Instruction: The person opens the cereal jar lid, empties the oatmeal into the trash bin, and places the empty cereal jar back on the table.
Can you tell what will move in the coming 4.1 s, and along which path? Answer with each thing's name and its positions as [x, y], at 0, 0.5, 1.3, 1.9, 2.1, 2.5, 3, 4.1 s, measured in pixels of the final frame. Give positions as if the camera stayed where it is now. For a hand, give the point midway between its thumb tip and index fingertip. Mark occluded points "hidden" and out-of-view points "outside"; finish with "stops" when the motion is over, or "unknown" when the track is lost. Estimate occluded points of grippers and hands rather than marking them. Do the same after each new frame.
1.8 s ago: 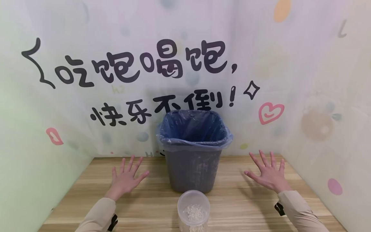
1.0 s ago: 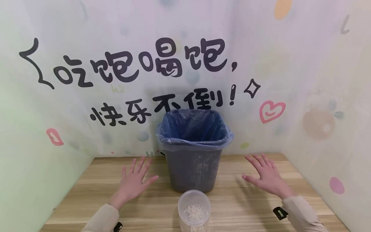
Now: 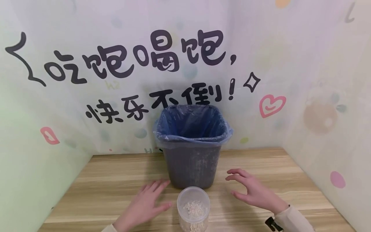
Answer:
clear plastic cereal jar: [194, 213] [194, 213] [194, 213] [192, 206] [193, 205] [194, 205] [193, 204] [190, 203]
round translucent jar lid: [194, 204] [194, 204] [194, 204] [195, 200] [198, 199] [203, 200] stops
left hand: [170, 191] [180, 207] [190, 207] [190, 201] [193, 200] [197, 199] stops
right hand: [228, 186] [224, 187] [218, 180] [213, 180] [210, 182] [205, 188] [199, 199] [197, 196]

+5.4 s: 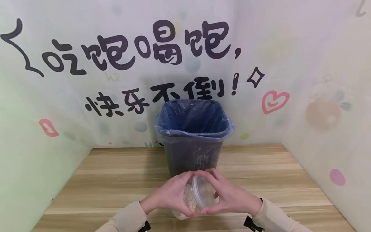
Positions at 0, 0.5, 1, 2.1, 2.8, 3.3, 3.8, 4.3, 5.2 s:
clear plastic cereal jar: [190, 197] [187, 196] [183, 199] [185, 190] [180, 190] [176, 192] [172, 191] [168, 192] [161, 194]
round translucent jar lid: [205, 193] [204, 197] [199, 198] [202, 188] [205, 189] [213, 192] [225, 196] [233, 190] [237, 188]
left hand: [197, 195] [198, 195] [194, 198] [194, 189] [188, 188] [179, 189] [174, 188] [171, 189] [164, 191]
right hand: [197, 191] [197, 197] [199, 206] [198, 181] [198, 191] [207, 193] [222, 197] [229, 190] [233, 161]

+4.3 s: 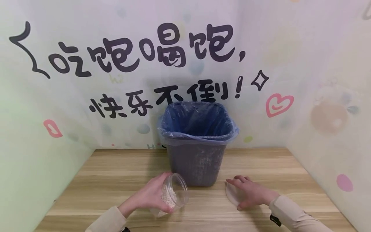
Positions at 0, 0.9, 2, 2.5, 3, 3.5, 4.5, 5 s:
clear plastic cereal jar: [170, 195] [163, 197] [149, 188] [140, 170] [132, 139] [144, 118] [159, 105] [159, 104]
left hand: [173, 192] [166, 193] [150, 186] [142, 169] [136, 136] [147, 115] [163, 103] [164, 103]
right hand: [231, 194] [237, 164] [227, 122] [227, 124] [227, 126] stops

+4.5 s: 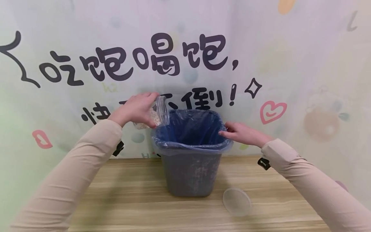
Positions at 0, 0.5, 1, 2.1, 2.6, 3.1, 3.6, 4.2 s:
clear plastic cereal jar: [152, 113] [153, 112] [155, 112] [157, 111] [160, 111] [161, 112] stops
left hand: [157, 111] [158, 111] [161, 110] [163, 112] [165, 112] unknown

